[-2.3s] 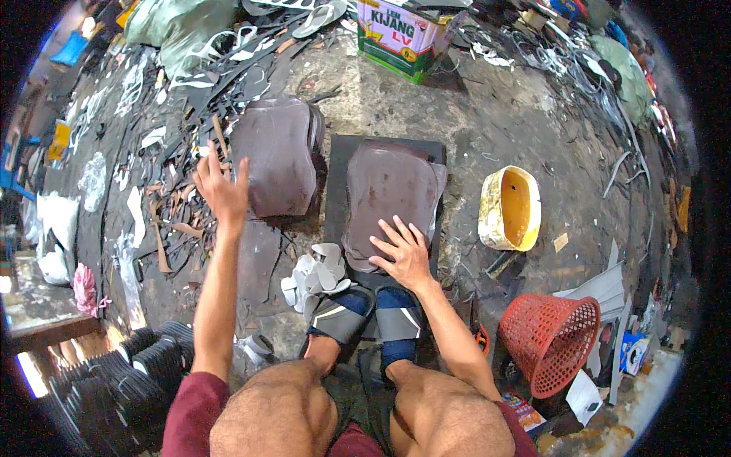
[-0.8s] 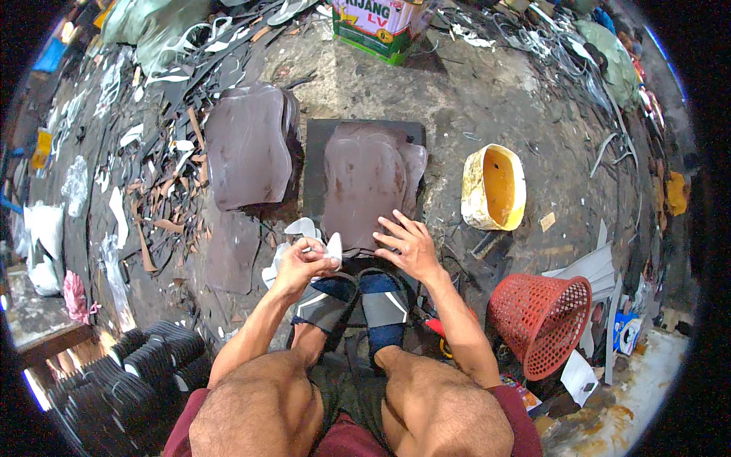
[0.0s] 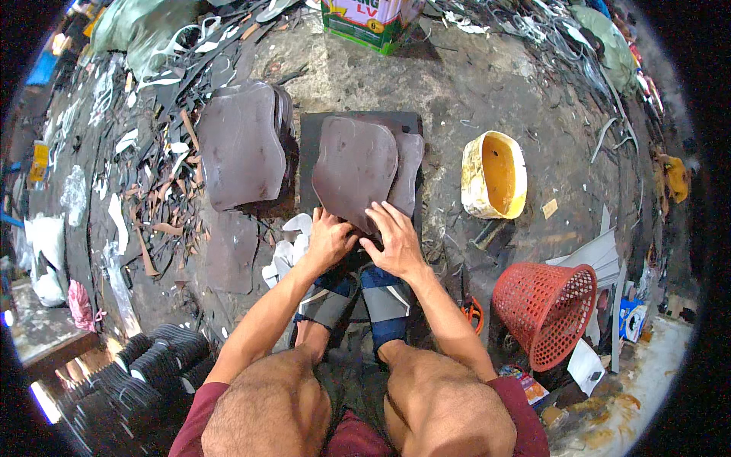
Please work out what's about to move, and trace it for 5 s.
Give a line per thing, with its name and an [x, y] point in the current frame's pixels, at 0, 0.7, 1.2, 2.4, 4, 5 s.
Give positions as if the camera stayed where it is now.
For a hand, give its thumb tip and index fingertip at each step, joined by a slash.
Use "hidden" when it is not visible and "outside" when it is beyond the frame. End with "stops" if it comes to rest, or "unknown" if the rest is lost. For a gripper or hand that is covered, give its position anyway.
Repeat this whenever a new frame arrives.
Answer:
brown leather sheet: [355, 169] [358, 165] [356, 169] [368, 173] [367, 167] [228, 134]
small grey insert piece: [354, 228] [368, 216] hidden hidden hidden hidden
small grey insert piece: hidden hidden hidden [287, 233] [372, 222] hidden
left hand: [354, 238]/[354, 226] [371, 239]/[367, 226] [336, 212]/[321, 189] [283, 237]/[273, 234] [366, 237]/[366, 226] [217, 180]/[204, 169]
right hand: [370, 234]/[370, 214] [379, 215]/[378, 207] [366, 246]/[366, 225] [325, 261]/[323, 250] [377, 215]/[379, 210] [378, 223]/[379, 210]

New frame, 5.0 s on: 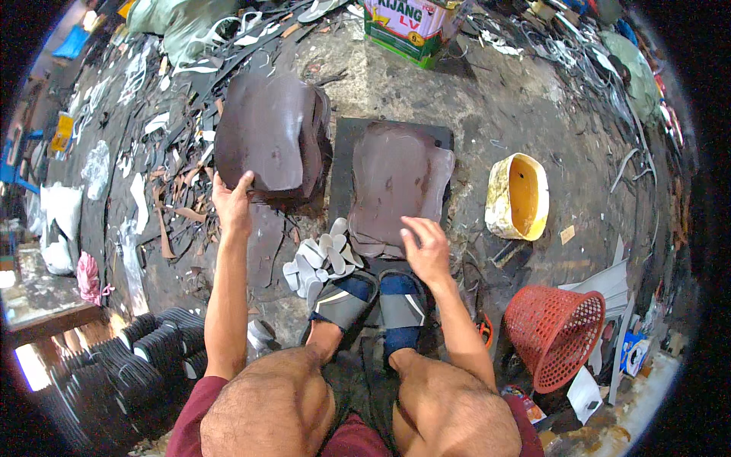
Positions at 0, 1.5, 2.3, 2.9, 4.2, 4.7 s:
small grey insert piece: hidden [378, 210] [358, 235] [315, 228] hidden hidden
left hand: [249, 173]/[237, 161] [357, 221]/[358, 203] [340, 248]/[340, 237] [312, 236]/[310, 226] [370, 238]/[371, 225] [376, 235]/[379, 223]
right hand: [402, 232]/[404, 220] [400, 191]/[406, 197] [386, 236]/[390, 219] [387, 245]/[388, 228] [393, 236]/[394, 219] [400, 227]/[397, 215]

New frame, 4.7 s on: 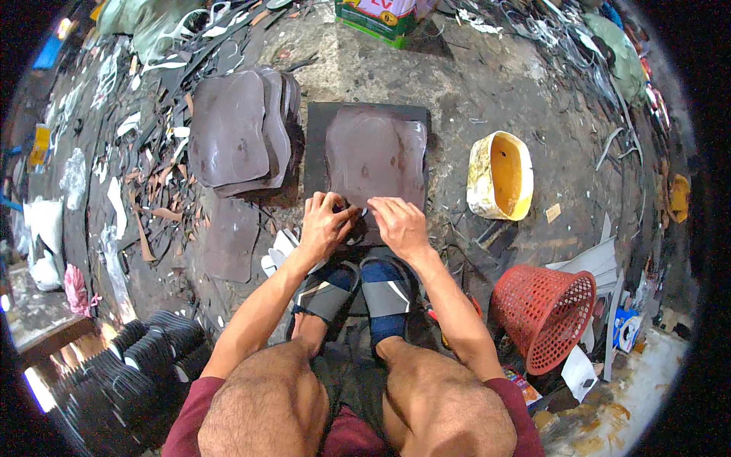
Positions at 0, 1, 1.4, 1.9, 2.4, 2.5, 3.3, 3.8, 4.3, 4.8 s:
brown leather sheet: [376, 162] [376, 169] [405, 144] [368, 176] [390, 143] [385, 159] [381, 158] [378, 160] [378, 165] [374, 204]
small grey insert piece: hidden hidden hidden [304, 208] [358, 196] [359, 197] [362, 201] hidden hidden hidden
left hand: [352, 221]/[355, 208] [313, 219]/[306, 207] [314, 219]/[308, 209] [306, 229]/[305, 215] [357, 216]/[357, 204] [354, 220]/[354, 210] [354, 217]/[360, 200] [365, 229]/[359, 216] [369, 236]/[362, 208] [346, 198]/[361, 201]
right hand: [377, 211]/[373, 199] [405, 144]/[412, 127] [481, 166]/[492, 151] [370, 248]/[365, 218] [389, 189]/[392, 179] [374, 213]/[375, 199] [380, 206]/[381, 196] [372, 211]/[372, 205] [411, 186]/[429, 167] [385, 208]/[443, 156]

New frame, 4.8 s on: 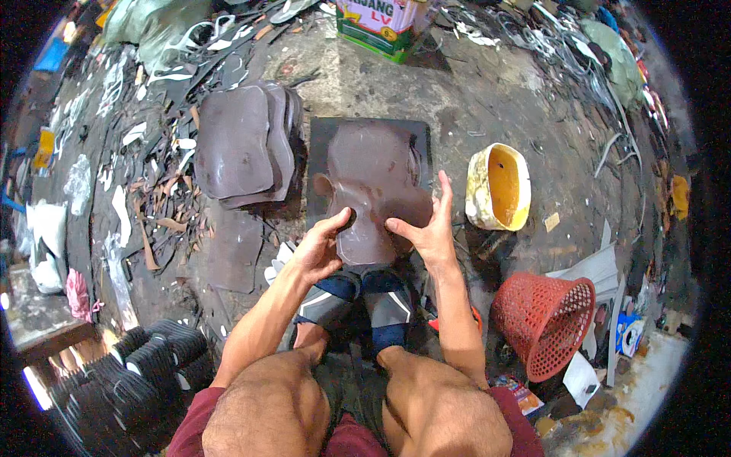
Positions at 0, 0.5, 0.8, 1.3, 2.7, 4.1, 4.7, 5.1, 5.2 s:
brown leather sheet: [375, 217] [237, 140] stops
brown leather sheet: hidden [370, 179] [370, 179] [370, 179] [406, 145] [373, 187] [408, 151] [371, 190] [371, 190]
small grey insert piece: hidden hidden hidden [324, 249] [361, 212] hidden hidden hidden hidden
left hand: [347, 211]/[362, 214] [213, 166]/[207, 144] [215, 182]/[195, 166] [321, 260]/[315, 247] [356, 230]/[357, 215] [363, 254]/[360, 228] [327, 261]/[318, 257] [320, 263]/[324, 248] [325, 257]/[330, 241]
right hand: [385, 221]/[441, 171] [387, 222]/[409, 192] [379, 218]/[385, 195] [359, 225]/[357, 212] [396, 205]/[390, 192] [394, 162]/[407, 137] [458, 199]/[470, 191] [362, 254]/[363, 239] [371, 249]/[369, 230]

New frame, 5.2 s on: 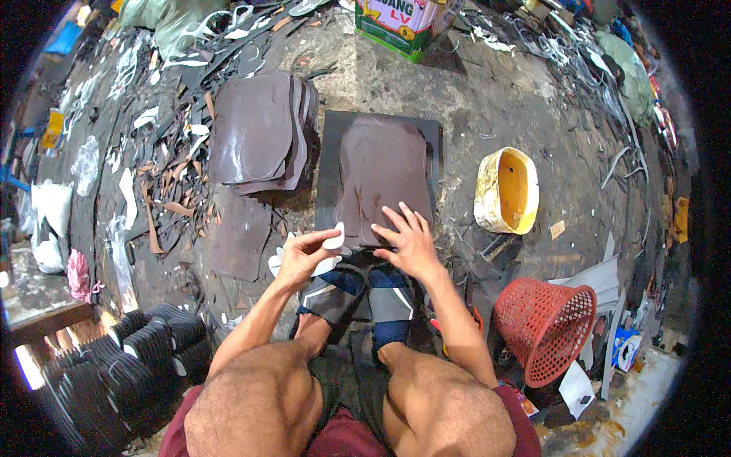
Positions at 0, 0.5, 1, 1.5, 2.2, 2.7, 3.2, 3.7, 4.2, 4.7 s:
brown leather sheet: [384, 183] [412, 142] [392, 168] [391, 167] [380, 177] [248, 128] [256, 132] stops
brown leather sheet: hidden hidden hidden hidden hidden [376, 177] [428, 148] [386, 191] [391, 194] [391, 194]
small grey insert piece: [335, 238] [368, 209] [373, 207] [369, 217] hidden hidden hidden hidden hidden hidden
small grey insert piece: hidden hidden hidden hidden hidden hidden hidden hidden [310, 241] [327, 249]
left hand: [335, 249]/[340, 234] [367, 224]/[367, 212] [364, 227]/[368, 211] [371, 240]/[369, 227] [371, 229]/[359, 197] [232, 143]/[210, 120] [334, 269]/[333, 257] [327, 267]/[331, 254] [305, 252]/[306, 245] [317, 266]/[320, 255]
right hand: [380, 244]/[380, 225] [409, 206]/[408, 197] [392, 210]/[394, 201] [381, 220]/[381, 210] [406, 209]/[420, 189] [388, 209]/[391, 188] [462, 138]/[461, 142] [374, 247]/[376, 231] [375, 247]/[376, 234] [332, 266]/[330, 246]

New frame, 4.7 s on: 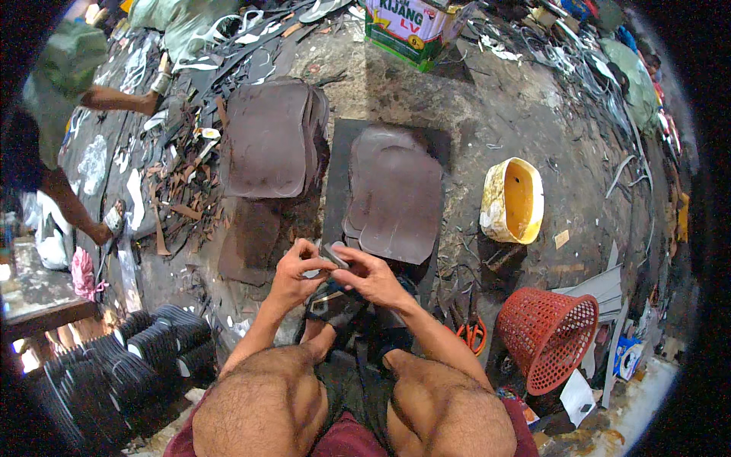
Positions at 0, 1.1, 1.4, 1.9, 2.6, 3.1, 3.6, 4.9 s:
brown leather sheet: [401, 206] [432, 148] [398, 179] [398, 175] [398, 189] [408, 218] [414, 221] [434, 230]
small grey insert piece: [335, 256] [384, 215] [382, 218] [378, 223] hidden hidden hidden hidden
left hand: [325, 273]/[328, 262] [373, 234]/[378, 219] [368, 237]/[378, 221] [375, 243]/[377, 232] [386, 250]/[380, 227] [375, 214]/[388, 222] [312, 213]/[304, 208] [414, 224]/[407, 206]
right hand: [340, 273]/[338, 252] [412, 217]/[410, 203] [393, 229]/[392, 217] [392, 223]/[391, 214] [421, 214]/[446, 194] [410, 235]/[479, 183] [433, 207]/[439, 198] [444, 228]/[439, 219]

